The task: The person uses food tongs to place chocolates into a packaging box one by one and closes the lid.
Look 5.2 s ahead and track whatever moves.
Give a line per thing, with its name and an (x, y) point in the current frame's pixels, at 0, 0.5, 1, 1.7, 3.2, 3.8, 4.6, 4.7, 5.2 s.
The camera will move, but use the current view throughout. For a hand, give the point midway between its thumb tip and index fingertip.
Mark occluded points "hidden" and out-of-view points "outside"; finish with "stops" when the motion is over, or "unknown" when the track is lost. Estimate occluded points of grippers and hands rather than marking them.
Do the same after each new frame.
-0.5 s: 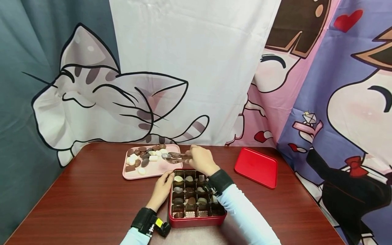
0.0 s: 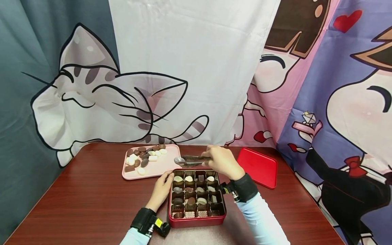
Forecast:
metal food tongs: (196, 161) (208, 176) (209, 195) (193, 170) (167, 157) (168, 158) (193, 153) (197, 156) (212, 169)
dark round chocolate: (179, 161) (190, 180) (192, 203) (191, 213) stops
white chocolate piece: (153, 158) (153, 158) (153, 158) (153, 158) (153, 158) (156, 158) (177, 151) (180, 154) (194, 171)
right hand: (197, 161) (212, 174) (214, 194) (194, 171) (167, 160) (171, 159) (193, 155) (196, 157) (215, 170)

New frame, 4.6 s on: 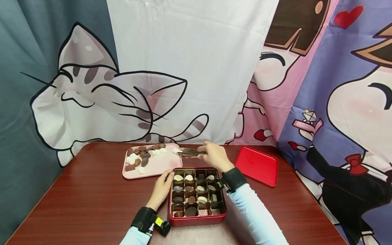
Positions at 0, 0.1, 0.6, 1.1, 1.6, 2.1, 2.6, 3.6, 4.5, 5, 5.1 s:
metal food tongs: (193, 152) (197, 155) (212, 168) (223, 190) (223, 197) (217, 187) (185, 160) (157, 162) (166, 154) (206, 156) (212, 160)
white chocolate piece: (176, 150) (179, 153) (194, 170) (205, 195) (204, 212) stops
dark oval chocolate: (145, 162) (145, 162) (145, 162) (145, 162) (145, 162) (145, 162) (145, 162) (145, 162) (154, 154) (190, 156) (196, 159)
right hand: (193, 154) (196, 156) (215, 169) (229, 187) (229, 196) (220, 186) (186, 160) (158, 164) (168, 156) (207, 157) (214, 161)

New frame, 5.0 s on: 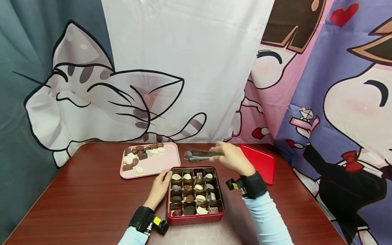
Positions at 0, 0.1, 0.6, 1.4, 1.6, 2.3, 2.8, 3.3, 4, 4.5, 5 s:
metal food tongs: (204, 155) (210, 158) (230, 180) (234, 196) (235, 188) (225, 151) (215, 159) (214, 160) (218, 162) stops
dark oval chocolate: (188, 155) (194, 158) (213, 181) (215, 209) stops
right hand: (205, 155) (211, 160) (233, 181) (235, 197) (236, 190) (223, 154) (214, 160) (213, 164) (262, 158) (272, 171) unknown

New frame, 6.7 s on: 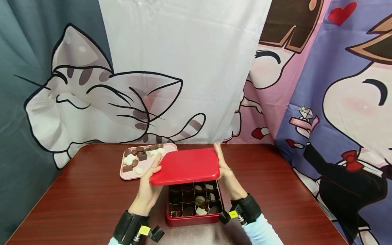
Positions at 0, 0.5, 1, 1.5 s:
red square tin lid: (186, 166) (193, 184) (194, 191) hidden
left hand: (157, 160) (165, 174) (168, 183) unknown
right hand: (208, 154) (209, 171) (207, 180) unknown

